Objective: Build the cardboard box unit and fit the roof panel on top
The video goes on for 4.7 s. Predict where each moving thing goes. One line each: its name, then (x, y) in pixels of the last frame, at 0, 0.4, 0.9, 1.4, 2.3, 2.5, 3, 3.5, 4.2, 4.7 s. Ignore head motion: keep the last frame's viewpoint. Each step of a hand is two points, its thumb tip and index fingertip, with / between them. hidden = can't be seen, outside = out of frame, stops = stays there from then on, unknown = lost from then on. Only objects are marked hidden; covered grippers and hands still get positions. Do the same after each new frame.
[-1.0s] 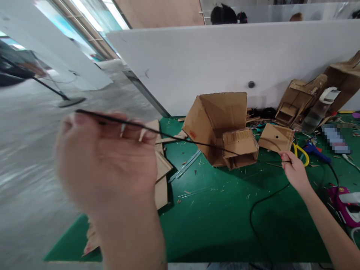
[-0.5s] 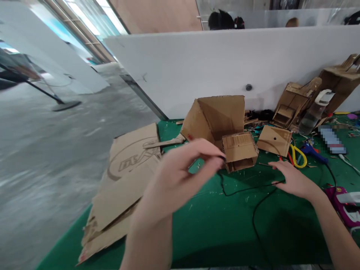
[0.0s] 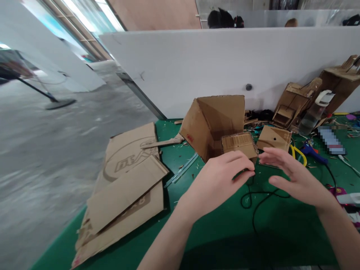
small cardboard box: (240, 146) (240, 146) (241, 151) (239, 152) (240, 154) (241, 154) (240, 154) (239, 155) (242, 170) (246, 167)
left hand: (249, 169)/(250, 174) (232, 151)/(236, 151) (244, 167)/(237, 129) (243, 169)/(240, 129) unknown
right hand: (268, 177)/(261, 151) (247, 151)/(246, 155) (253, 146)/(249, 148) (248, 147)/(246, 151) (247, 150)/(248, 153) (246, 150)/(248, 153) (247, 151)/(242, 151) (244, 151)/(244, 154) (251, 143)/(244, 129) (253, 141)/(246, 135)

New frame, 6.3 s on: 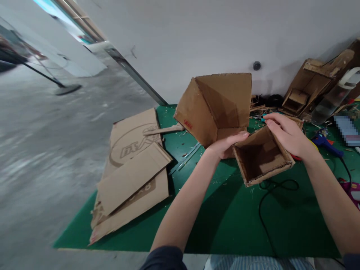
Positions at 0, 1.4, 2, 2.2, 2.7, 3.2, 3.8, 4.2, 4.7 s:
small cardboard box: (263, 155) (252, 146) (249, 149) stops
thin metal tool: hidden (288, 132) (264, 132) (264, 133) (262, 131) (263, 132) (248, 137) (262, 131) (262, 131)
left hand: (250, 136)/(254, 137) (252, 161)/(249, 140) (254, 164)/(249, 140) stops
right hand: (266, 121)/(261, 120) (280, 133)/(282, 127) (256, 136)/(255, 139) (255, 137)/(254, 140) (254, 134)/(251, 135) (255, 137)/(253, 139) (249, 141)/(242, 142) (255, 134)/(251, 135) (255, 136)/(251, 137)

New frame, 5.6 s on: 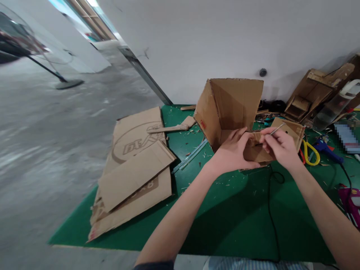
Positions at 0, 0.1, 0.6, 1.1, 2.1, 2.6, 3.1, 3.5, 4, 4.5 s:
small cardboard box: (256, 150) (258, 149) (255, 151) (254, 151) (262, 143) (263, 137) (265, 134) (265, 134) (253, 133) (248, 136)
thin metal tool: (272, 133) (278, 131) (269, 136) (268, 136) (312, 127) (264, 151) (264, 144) (262, 143) (311, 136) (278, 169)
left hand: (260, 168)/(255, 138) (261, 167)/(255, 140) (261, 167)/(253, 140) (260, 167)/(254, 140) (249, 135)/(247, 129) (256, 137)/(250, 130) (258, 140)/(252, 129) (254, 135)/(252, 127) (231, 132)/(242, 128) (227, 144)/(241, 140)
right hand: (264, 135)/(260, 135) (269, 133)/(265, 133) (262, 139)/(258, 140) (262, 139)/(257, 142) (301, 126)/(294, 127) (260, 140)/(256, 141) (258, 138)/(253, 135) (256, 136)/(251, 138) (296, 128)/(293, 116) (281, 164)/(279, 147)

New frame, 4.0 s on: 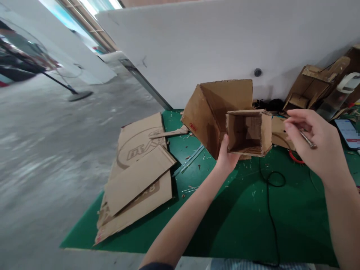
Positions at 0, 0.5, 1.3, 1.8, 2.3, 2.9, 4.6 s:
small cardboard box: (248, 133) (244, 137) (254, 148) (245, 150) (245, 150) (249, 150) (254, 144)
thin metal tool: (301, 134) (270, 169) (270, 169) (270, 169) (270, 169) hidden hidden
blue glue gun: (328, 148) (328, 148) (328, 148) (328, 148) (319, 143) (329, 142) (276, 157)
left hand: (226, 134)/(237, 129) (223, 146)/(238, 141) (231, 197)/(238, 185) unknown
right hand: (287, 127)/(284, 115) (280, 164)/(277, 146) (264, 166)/(281, 132) (273, 160)/(275, 134) (324, 150)/(323, 143) (334, 145)/(337, 138) (268, 161)/(270, 162)

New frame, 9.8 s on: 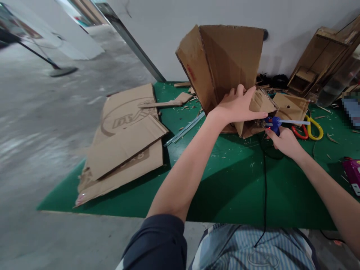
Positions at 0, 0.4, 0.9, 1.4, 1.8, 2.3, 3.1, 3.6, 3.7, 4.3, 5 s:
blue glue gun: (273, 124) (272, 125) (272, 125) (270, 126) (267, 126) (270, 127) (269, 127) (268, 127) (269, 126) (272, 126) (266, 128)
right hand: (265, 129)/(270, 137) (264, 130)/(271, 138) (264, 130)/(269, 136) (262, 131)/(266, 136) (260, 132)/(263, 135) (264, 131)/(266, 135) (262, 131)/(264, 136) (261, 132)/(264, 136) (262, 131)/(264, 135) (264, 130)/(267, 136) (259, 133)/(260, 134)

